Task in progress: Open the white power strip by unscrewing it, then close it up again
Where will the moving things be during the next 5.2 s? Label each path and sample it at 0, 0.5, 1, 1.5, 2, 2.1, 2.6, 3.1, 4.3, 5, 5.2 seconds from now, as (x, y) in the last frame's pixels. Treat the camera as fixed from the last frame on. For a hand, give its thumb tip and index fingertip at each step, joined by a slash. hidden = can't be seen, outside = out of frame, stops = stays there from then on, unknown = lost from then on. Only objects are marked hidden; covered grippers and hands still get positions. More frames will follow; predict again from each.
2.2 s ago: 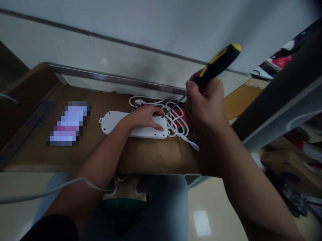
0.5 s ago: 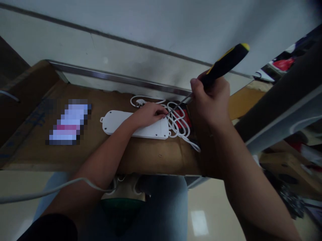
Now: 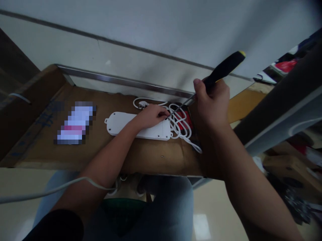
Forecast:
black and yellow screwdriver: (209, 82) (206, 82) (194, 83) (196, 79) (195, 80) (194, 80) (191, 77) (195, 79) (203, 81) (207, 79) (210, 79)
left hand: (164, 116)/(170, 118) (162, 116)/(170, 117) (167, 119)/(167, 120) (169, 116)/(172, 116) (170, 116)/(168, 116) (171, 116)/(170, 114) (172, 114)/(172, 113) (171, 114)/(173, 111) (165, 126)/(166, 119) stops
right hand: (195, 80)/(198, 91) (189, 85)/(192, 89) (180, 96)/(189, 84) (185, 89)/(189, 83) (181, 90)/(188, 79) (180, 90)/(184, 84) (182, 90)/(186, 85) (182, 88)/(186, 79) (185, 85)/(185, 89) (189, 82)/(187, 88) (192, 80)/(190, 86)

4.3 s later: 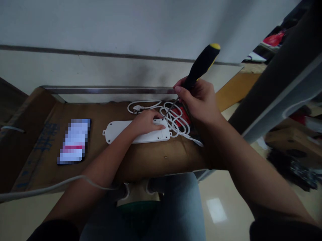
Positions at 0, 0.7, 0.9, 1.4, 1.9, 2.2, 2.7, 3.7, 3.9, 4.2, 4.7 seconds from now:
black and yellow screwdriver: (191, 80) (194, 78) (197, 77) (211, 72) (201, 78) (186, 89) (176, 96) (182, 109) (189, 109) (190, 107) (186, 103)
small metal screw: hidden hidden hidden (162, 118) (160, 156) (162, 155) (160, 153) (161, 158) stops
left hand: (163, 127)/(163, 120) (163, 127)/(163, 119) (163, 126)/(164, 119) (161, 119)/(163, 120) (159, 160)/(161, 157) (161, 159)/(163, 154) (158, 157)/(161, 152) (165, 134)/(162, 134) (166, 135)/(162, 135) (166, 135)/(164, 134) (164, 134)/(165, 134)
right hand: (175, 87)/(175, 90) (177, 84)/(177, 88) (180, 82)/(180, 86) (195, 71)/(192, 80) (198, 73)/(180, 88) (178, 89)/(170, 98) (165, 104)/(167, 108) (182, 131)/(167, 114) (179, 127)/(177, 104) (178, 125)/(184, 109) (174, 122)/(178, 96)

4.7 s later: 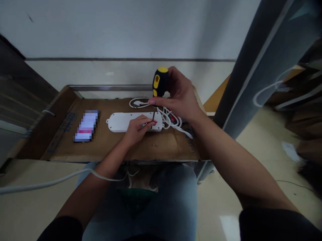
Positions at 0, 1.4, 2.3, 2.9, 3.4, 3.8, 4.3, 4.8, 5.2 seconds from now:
black and yellow screwdriver: (158, 91) (152, 85) (145, 84) (148, 86) (150, 86) (149, 84) (152, 80) (148, 80) (148, 80)
white power strip: (135, 122) (135, 119) (132, 115) stops
left hand: (154, 123)/(156, 124) (154, 127)/(153, 113) (148, 113)/(153, 111) (151, 114)/(148, 114) (150, 111)/(151, 111) (148, 111)/(153, 111) (151, 111)/(153, 110) (153, 111)/(147, 111) (153, 112)/(149, 111)
right hand: (145, 103)/(156, 87) (142, 91)/(147, 87) (142, 89)/(143, 84) (139, 100)/(151, 90) (140, 101)/(149, 87) (144, 94)/(146, 84) (143, 95)/(151, 80) (140, 97)/(153, 91) (140, 101)/(149, 93)

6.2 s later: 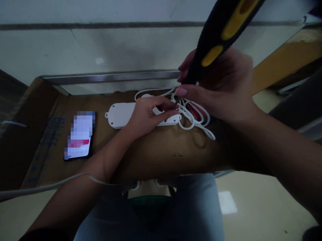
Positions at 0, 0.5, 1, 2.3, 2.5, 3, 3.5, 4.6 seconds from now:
black and yellow screwdriver: (206, 57) (201, 59) (203, 57) (216, 46) (244, 34) (223, 31) (214, 35) (185, 37)
small metal screw: hidden hidden hidden hidden (169, 120) hidden hidden (171, 149)
left hand: (179, 112)/(174, 110) (170, 123)/(174, 107) (163, 126)/(169, 107) (165, 120)/(164, 119) (167, 122)/(167, 122) (171, 147)/(170, 150) (169, 147)/(171, 151) (167, 95)/(172, 87)
right hand: (173, 97)/(184, 75) (180, 86)/(179, 67) (178, 82)/(182, 65) (199, 55)/(202, 44) (241, 15)/(237, 22) (199, 45)/(204, 40) (192, 49)/(197, 46) (177, 61)/(178, 52)

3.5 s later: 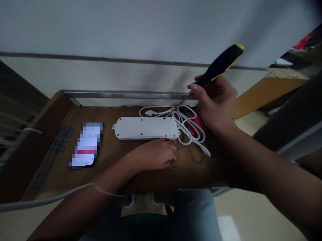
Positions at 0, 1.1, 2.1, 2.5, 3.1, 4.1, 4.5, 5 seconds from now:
black and yellow screwdriver: (206, 78) (186, 77) (186, 78) (185, 78) (181, 76) (180, 76) stops
left hand: (169, 161)/(171, 164) (169, 113)/(173, 107) (170, 111)/(172, 110) (170, 112)/(171, 110) (169, 111)/(168, 110) (168, 110)/(172, 108) stops
right hand: (190, 85)/(194, 82) (179, 93)/(180, 85) (173, 86)/(184, 82) (175, 88)/(181, 83) (170, 86)/(185, 82) unknown

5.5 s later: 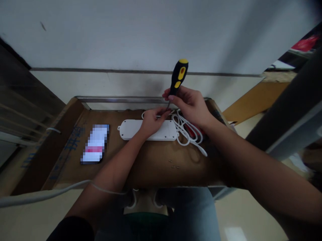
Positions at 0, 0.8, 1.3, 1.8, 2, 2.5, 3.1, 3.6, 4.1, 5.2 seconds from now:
black and yellow screwdriver: (176, 85) (178, 87) (176, 86) (177, 86) (179, 86) (180, 89) (181, 89) (184, 88) (176, 87) (176, 88)
white power strip: (148, 130) (148, 130) (148, 130) (148, 131) (148, 131) (148, 136) stops
left hand: (170, 113)/(171, 111) (173, 113)/(167, 116) (169, 115)/(168, 115) (169, 124)/(166, 118) (166, 131)/(165, 121) (168, 135)/(165, 126) (167, 128)/(168, 128) (167, 126)/(166, 126) (172, 123)/(168, 123) (176, 118)/(165, 118)
right hand: (168, 97)/(166, 95) (165, 98)/(175, 95) (164, 99)/(170, 91) (169, 98)/(168, 95) (170, 97)/(169, 95) (163, 103)/(179, 93) (172, 99)/(171, 97) (166, 99)/(174, 88) (166, 101)/(177, 93) (166, 102)/(175, 95)

